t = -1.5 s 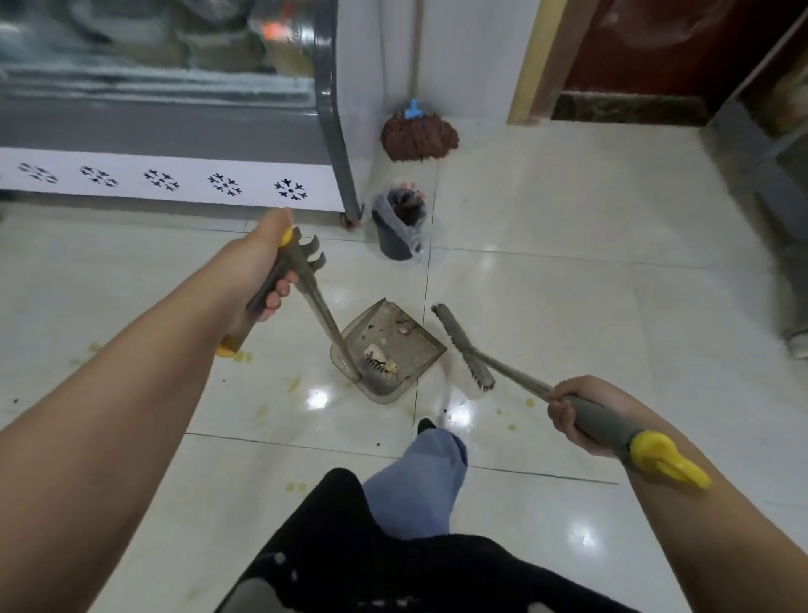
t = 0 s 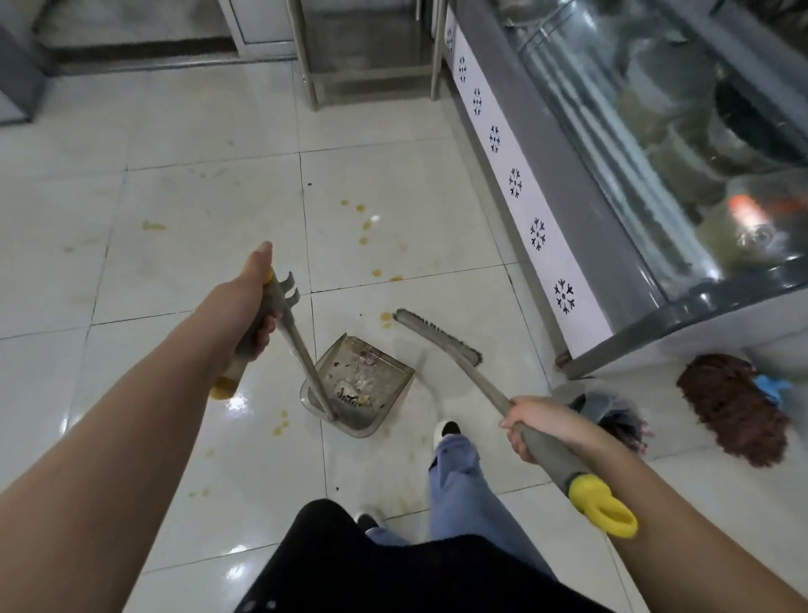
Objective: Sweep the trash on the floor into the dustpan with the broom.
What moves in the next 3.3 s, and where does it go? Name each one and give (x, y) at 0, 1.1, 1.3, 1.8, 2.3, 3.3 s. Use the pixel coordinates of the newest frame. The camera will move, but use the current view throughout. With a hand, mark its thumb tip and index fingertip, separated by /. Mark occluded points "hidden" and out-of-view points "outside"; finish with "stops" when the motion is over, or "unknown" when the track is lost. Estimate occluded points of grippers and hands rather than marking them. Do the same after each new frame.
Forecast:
gray broom with yellow loop: (495, 396) (439, 248) (434, 246) (412, 239) (454, 234) (588, 528)
long-handled translucent dustpan: (356, 384) (372, 223) (370, 222) (369, 220) (363, 236) (432, 570)
left hand: (270, 240)/(282, 305) (295, 133)/(315, 166) (301, 122)/(323, 149) (301, 124)/(316, 146) (289, 140)/(304, 171) (354, 482)/(367, 533)
right hand: (502, 424)/(507, 419) (456, 263)/(455, 265) (447, 259)/(445, 263) (430, 251)/(430, 253) (468, 242)/(459, 243) (615, 560)/(597, 531)

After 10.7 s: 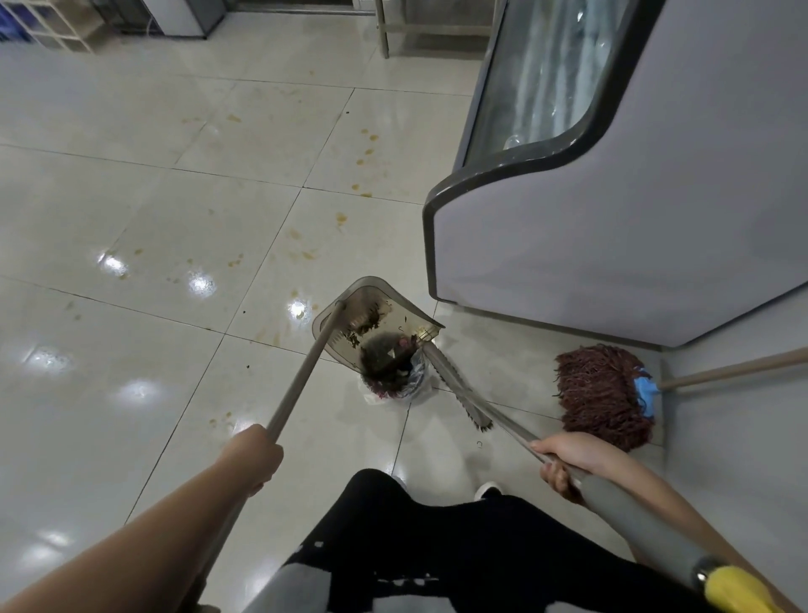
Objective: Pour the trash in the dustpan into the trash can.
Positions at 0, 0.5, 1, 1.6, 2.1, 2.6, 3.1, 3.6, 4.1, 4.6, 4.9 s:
gray broom with yellow loop: (518, 432) (509, 426) (504, 425) (499, 421) (494, 427) (489, 431) (492, 439) (502, 455) (514, 472) (526, 485) (530, 511)
long-handled translucent dustpan: (375, 322) (367, 321) (367, 322) (364, 319) (357, 325) (354, 333) (348, 337) (342, 346) (337, 356) (349, 353) (360, 374)
left hand: (261, 452)/(261, 458) (271, 409)/(263, 440) (282, 399)/(283, 435) (281, 426)/(281, 465) (280, 455)/(280, 497) (277, 472)/(277, 514) (274, 499)/(272, 545) unknown
right hand: (525, 448)/(544, 464) (516, 440)/(535, 452) (510, 440)/(526, 452) (504, 436)/(519, 447) (503, 440)/(518, 451) (503, 447)/(515, 458) (501, 454)/(515, 466) unknown

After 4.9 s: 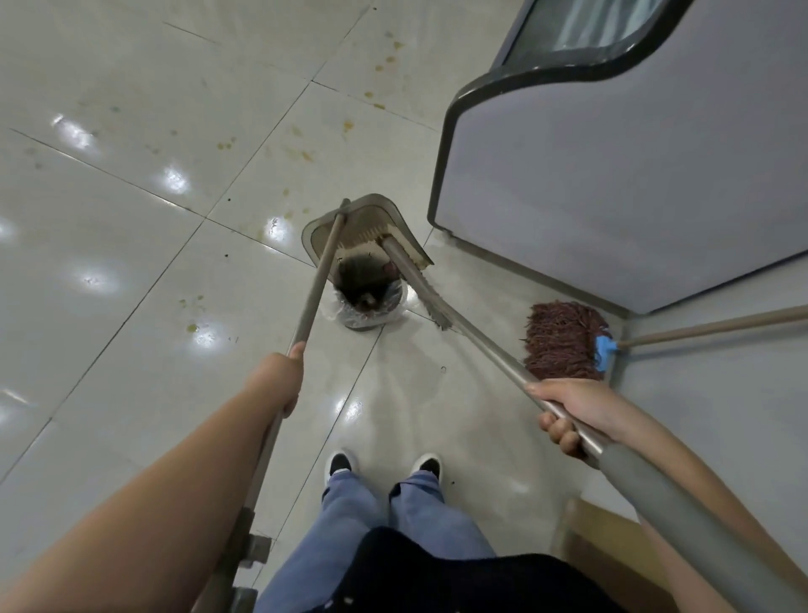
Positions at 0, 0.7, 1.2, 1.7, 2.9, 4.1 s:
gray broom with yellow loop: (510, 367) (428, 405) (405, 436) (418, 396) (404, 419) (395, 369)
long-handled translucent dustpan: (364, 238) (310, 262) (298, 267) (298, 269) (293, 270) (299, 260)
left hand: (298, 345)/(299, 390) (252, 363)/(252, 410) (246, 365)/(243, 412) (247, 367)/(245, 416) (245, 369)/(243, 417) (253, 365)/(257, 399)
right hand: (520, 387)/(532, 396) (430, 426)/(433, 444) (419, 462)/(419, 482) (423, 412)/(426, 429) (412, 432)/(416, 451) (408, 396)/(405, 401)

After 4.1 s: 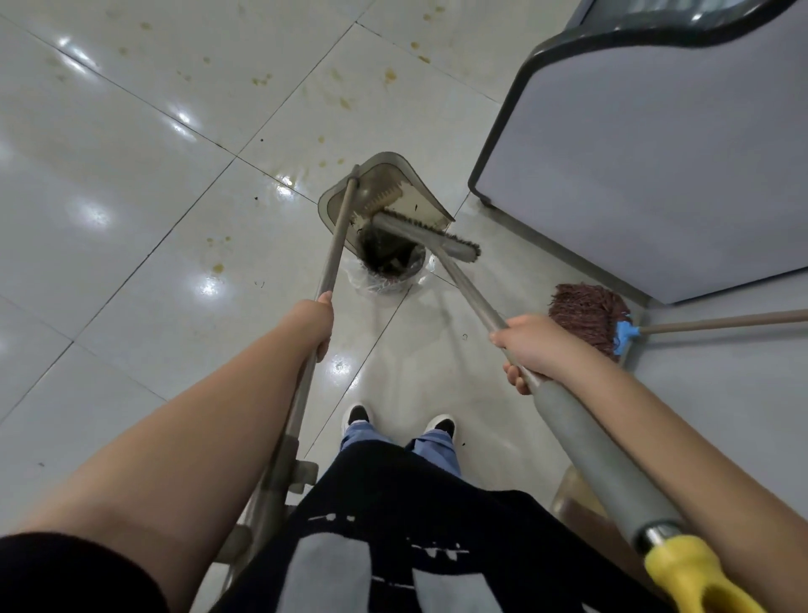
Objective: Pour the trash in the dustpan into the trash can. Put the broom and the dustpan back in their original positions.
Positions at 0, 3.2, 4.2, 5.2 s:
gray broom with yellow loop: (485, 312) (702, 247) (749, 73) (754, 65)
long-handled translucent dustpan: (384, 197) (596, 203) (662, 178) (694, 156)
left hand: (329, 297)/(325, 332) (613, 222)/(613, 243) outside outside
right hand: (495, 339)/(492, 344) (727, 216)/(699, 235) (703, 149)/(656, 172) (697, 152)/(678, 169)

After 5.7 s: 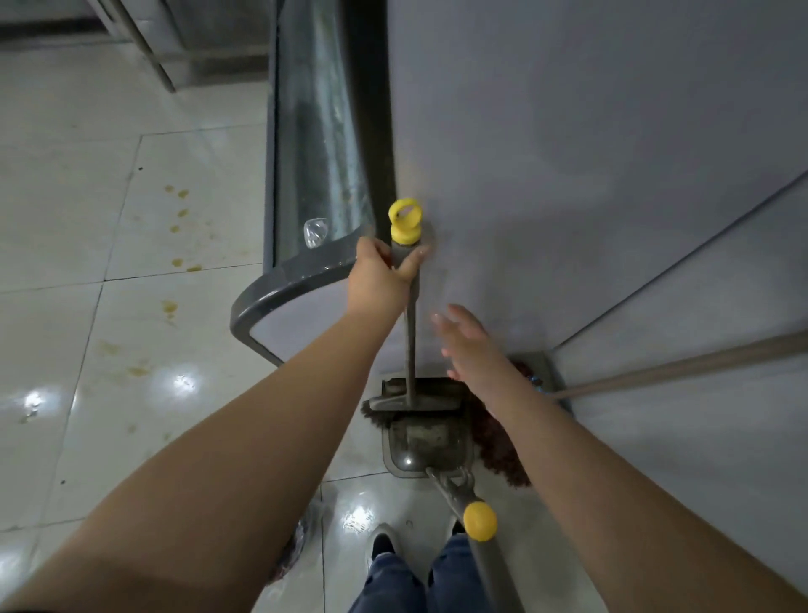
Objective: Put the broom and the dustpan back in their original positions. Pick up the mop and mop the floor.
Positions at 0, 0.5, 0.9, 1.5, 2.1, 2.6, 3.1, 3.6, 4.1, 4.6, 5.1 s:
gray broom with yellow loop: (410, 322) (409, 309) (422, 296) stops
brown string mop with blue grip: (550, 397) (550, 397) (550, 397) (550, 397) (785, 306) outside outside outside outside hidden hidden
left hand: (422, 242)/(388, 252) (403, 251)/(387, 252) (395, 272)/(390, 281) (799, 322)/(787, 360) outside outside unknown
right hand: (432, 305)/(440, 303) (447, 235)/(437, 247) (460, 257)/(434, 274) outside outside outside unknown

